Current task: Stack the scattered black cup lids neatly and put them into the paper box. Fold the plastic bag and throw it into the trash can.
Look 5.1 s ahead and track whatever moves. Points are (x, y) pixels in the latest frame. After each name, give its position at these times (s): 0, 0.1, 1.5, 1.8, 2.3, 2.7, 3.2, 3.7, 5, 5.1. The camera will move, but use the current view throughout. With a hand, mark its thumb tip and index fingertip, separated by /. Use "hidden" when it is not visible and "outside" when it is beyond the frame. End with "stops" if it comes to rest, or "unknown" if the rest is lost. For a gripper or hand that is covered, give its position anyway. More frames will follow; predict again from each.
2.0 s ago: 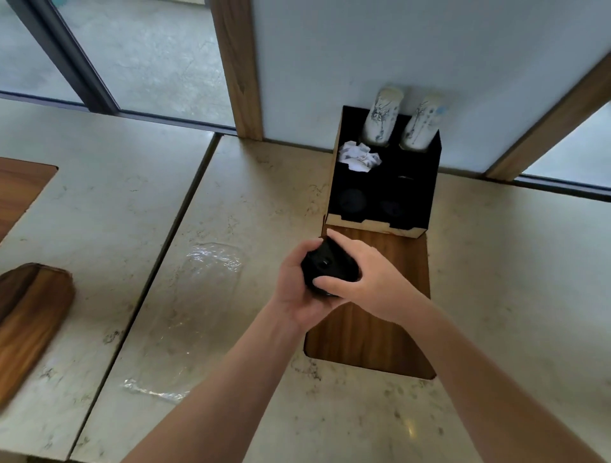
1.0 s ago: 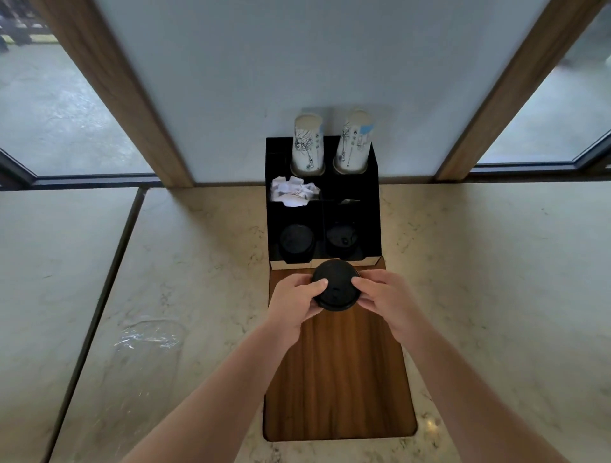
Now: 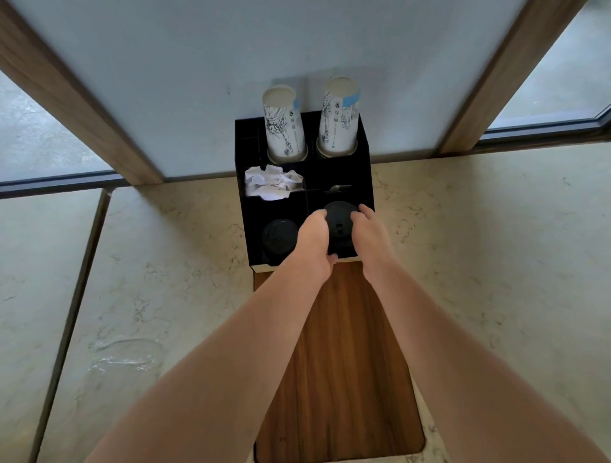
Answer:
stack of black cup lids: (340, 221) (338, 221) (336, 227) (338, 235) stops
clear plastic bag: (115, 396) (115, 396) (115, 396) (115, 396) (115, 396) (115, 396) (115, 396) (132, 396) (293, 447) (317, 455)
left hand: (331, 213)/(337, 217) (316, 208)/(330, 217) (326, 212)/(336, 228) (309, 288)/(309, 297) (296, 398)/(297, 374) outside outside outside (233, 453)/(231, 446) (266, 440)/(266, 435)
right hand: (354, 216)/(361, 205) (356, 210)/(360, 213) (361, 213)/(359, 221) (349, 276)/(340, 287) (302, 384)/(311, 355) outside/(238, 425) outside outside/(125, 457) (292, 402)/(295, 398) (319, 398)/(324, 401)

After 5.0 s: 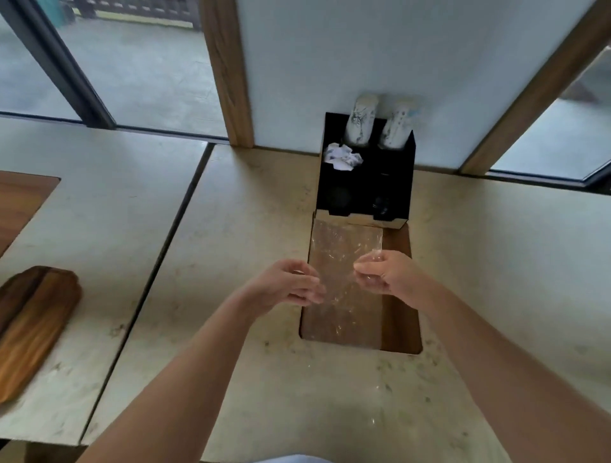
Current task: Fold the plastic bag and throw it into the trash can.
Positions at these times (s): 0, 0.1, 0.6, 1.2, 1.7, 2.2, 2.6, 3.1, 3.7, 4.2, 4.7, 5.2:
clear plastic bag: (342, 310) (351, 329) (346, 346) (347, 344) (351, 346) (361, 344) (356, 352) (355, 360) (350, 363) (348, 361) (350, 367) (349, 373)
left hand: (318, 283)/(315, 282) (328, 296)/(326, 297) (320, 294)/(315, 284) (341, 311)/(339, 287) (327, 284)/(325, 285) (333, 285)/(331, 276) (334, 285)/(335, 284) (336, 290)/(335, 294) (322, 298)/(328, 298) (334, 296)/(328, 293) (331, 310)/(328, 299) (326, 307)/(326, 309)
right hand: (355, 269)/(354, 271) (365, 282)/(367, 286) (371, 303)/(384, 288) (351, 315)/(354, 292) (365, 288)/(371, 291) (378, 292)/(378, 288) (376, 289)/(375, 287) (376, 298)/(376, 298) (385, 308)/(380, 306) (372, 312)/(377, 307) (371, 314)/(378, 308) (380, 320)/(375, 320)

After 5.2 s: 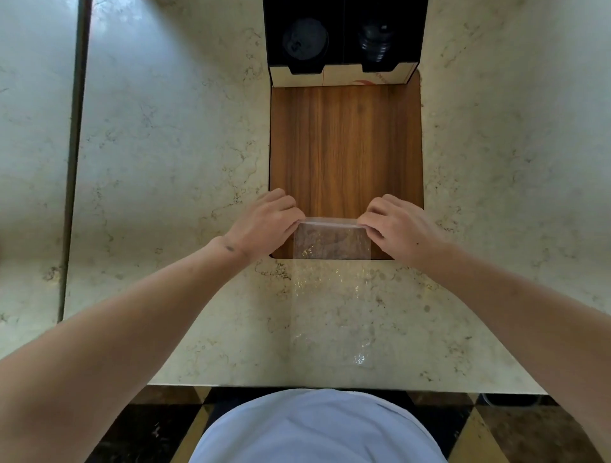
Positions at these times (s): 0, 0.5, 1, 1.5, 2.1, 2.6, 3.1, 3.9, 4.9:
clear plastic bag: (331, 290) (330, 290) (333, 291) (334, 295) (331, 302) (331, 302) (336, 303) (345, 300) (339, 283)
left hand: (297, 217)/(299, 219) (279, 234)/(295, 219) (299, 234)/(295, 223) (298, 244)/(297, 239) (286, 247)/(288, 251) (301, 254)/(292, 248) (302, 266)/(293, 254) (294, 266)/(307, 262) (311, 245)/(317, 232)
right hand: (370, 225)/(364, 225) (373, 232)/(363, 225) (356, 241)/(362, 222) (359, 238)/(368, 237) (369, 255)/(365, 252) (356, 259)/(366, 249) (353, 262)/(357, 245) (383, 255)/(372, 251) (355, 258)/(363, 253)

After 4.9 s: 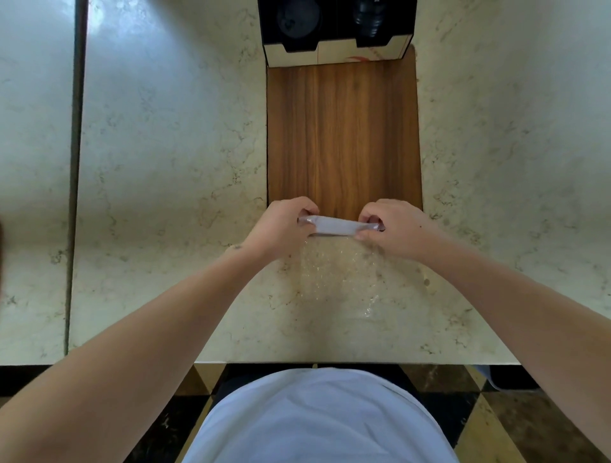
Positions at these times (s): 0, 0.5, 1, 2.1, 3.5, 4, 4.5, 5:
clear plastic bag: (339, 260) (335, 240) (339, 241) (343, 247) (340, 260) (337, 257) (337, 257) (338, 269)
left hand: (310, 222)/(316, 210) (305, 200)/(311, 204) (296, 218)/(311, 214) (300, 227)/(310, 231) (301, 238)/(304, 245) (309, 256)/(305, 259) (302, 251)/(302, 240) (291, 268)/(299, 274)
right hand: (354, 234)/(361, 229) (363, 207)/(364, 207) (373, 213)/(365, 212) (368, 215)/(368, 220) (369, 234)/(376, 241) (370, 254)/(368, 244) (368, 251)/(374, 246) (373, 264)/(372, 267)

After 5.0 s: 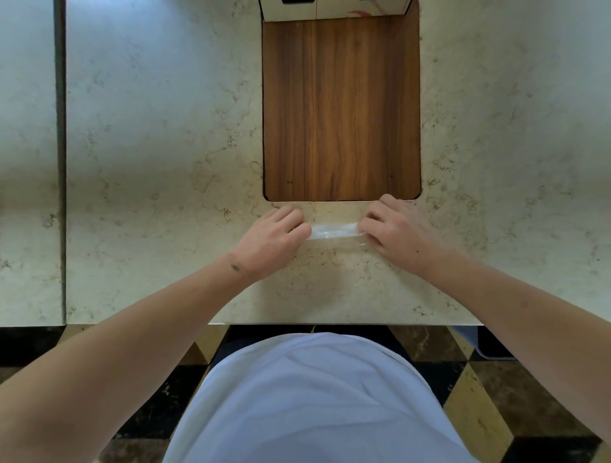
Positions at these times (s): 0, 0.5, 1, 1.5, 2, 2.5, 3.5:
clear plastic bag: (334, 234) (335, 237) (342, 229) (419, 211) (533, 299) outside (516, 320)
left hand: (287, 233)/(296, 238) (304, 238)/(298, 242) (319, 226)/(317, 227) (396, 200)/(403, 207) (517, 274)/(501, 273) outside outside
right hand: (369, 229)/(368, 231) (362, 236)/(363, 236) (350, 241)/(353, 226) (433, 218)/(431, 232) (554, 330)/(547, 329) outside (510, 328)/(504, 331)

